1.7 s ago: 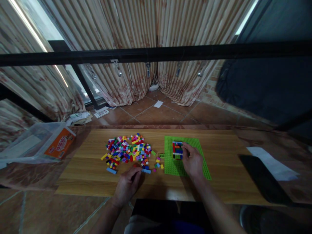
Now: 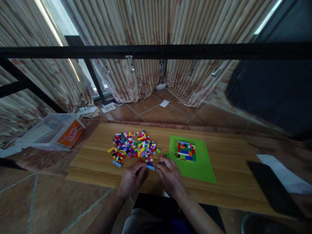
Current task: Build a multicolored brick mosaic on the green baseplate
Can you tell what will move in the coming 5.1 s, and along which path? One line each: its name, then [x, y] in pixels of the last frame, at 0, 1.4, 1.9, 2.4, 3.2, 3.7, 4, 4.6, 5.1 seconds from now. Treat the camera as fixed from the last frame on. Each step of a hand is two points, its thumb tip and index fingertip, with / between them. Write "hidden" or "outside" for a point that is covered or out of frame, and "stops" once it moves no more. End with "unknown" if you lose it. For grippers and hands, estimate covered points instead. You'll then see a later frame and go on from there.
small magenta brick: [157, 167] [186, 146] [188, 146] [189, 145] [189, 146] hidden hidden hidden hidden
right hand: [159, 168]/[155, 168] [188, 147]/[184, 147] [189, 147]/[188, 144] [189, 147]/[189, 144] [190, 149]/[190, 145] [162, 164]/[157, 161] [160, 164]/[157, 166] [148, 169]/[146, 169] [149, 168]/[145, 168]

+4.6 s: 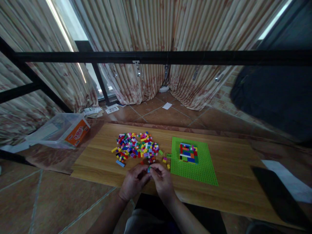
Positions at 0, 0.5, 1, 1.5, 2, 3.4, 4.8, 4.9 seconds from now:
small pale blue brick: [149, 170] [149, 170] [184, 154] [190, 148] [191, 148] hidden hidden hidden
small light-colored brick: hidden hidden hidden hidden hidden [150, 167] [194, 153] [194, 153]
right hand: [151, 170]/[149, 169] [151, 169]/[148, 168] [186, 156]/[184, 154] [192, 151]/[189, 149] [193, 149]/[191, 148] [157, 172]/[151, 168] [195, 155]/[194, 153] [195, 155]/[194, 152]

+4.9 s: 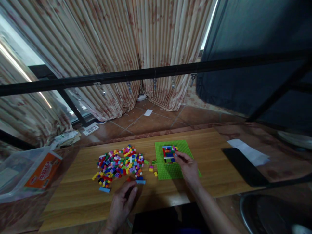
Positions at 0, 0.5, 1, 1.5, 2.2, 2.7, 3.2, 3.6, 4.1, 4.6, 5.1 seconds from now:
right hand: [175, 156]/[175, 153] [177, 155]/[176, 153] [179, 154]/[178, 152] [175, 152]/[173, 150] [172, 152]/[172, 152] [176, 153]/[175, 150] [165, 168]/[161, 167] [143, 174]/[139, 176] [143, 175]/[141, 177] [142, 175]/[142, 179] [165, 162]/[160, 161]

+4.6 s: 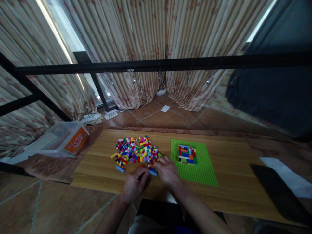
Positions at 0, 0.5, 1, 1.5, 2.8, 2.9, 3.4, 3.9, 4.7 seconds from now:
small pink brick: hidden [178, 156] [195, 151] [192, 149] [192, 150] [192, 150] hidden hidden hidden
right hand: [155, 166]/[154, 169] [181, 159]/[175, 157] [198, 153]/[195, 153] [193, 151]/[191, 151] [193, 149]/[194, 149] [193, 149]/[194, 149] [189, 156]/[187, 154] [157, 169]/[153, 170] [156, 165]/[155, 167]

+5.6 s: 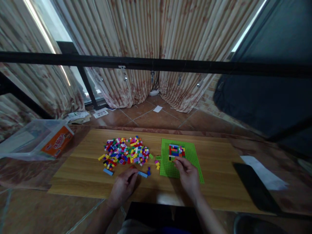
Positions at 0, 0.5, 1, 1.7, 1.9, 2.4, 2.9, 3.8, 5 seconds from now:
small yellow brick: [174, 160] [186, 154] [182, 150] [182, 149] [182, 149] hidden hidden hidden hidden
small bright pink brick: [156, 162] [156, 162] [156, 162] [156, 162] [156, 162] [156, 162] [166, 161] [181, 157] [184, 151]
right hand: [177, 161]/[175, 158] [187, 155]/[185, 154] [183, 152]/[181, 150] [183, 150]/[183, 150] [182, 151]/[183, 149] [179, 156]/[178, 154] [150, 170]/[144, 171] [182, 159]/[180, 157] [184, 151]/[184, 150]

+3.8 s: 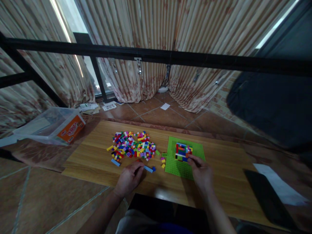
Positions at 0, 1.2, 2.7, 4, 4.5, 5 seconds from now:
small bright pink brick: [187, 157] [191, 150] hidden hidden hidden hidden
small yellow brick: [163, 166] [163, 166] [163, 166] [170, 166] [199, 165] [192, 158]
right hand: [189, 159]/[187, 156] [192, 150]/[191, 149] [180, 159]/[179, 148] [173, 168]/[168, 167] [203, 165]/[197, 164] [196, 161]/[191, 161]

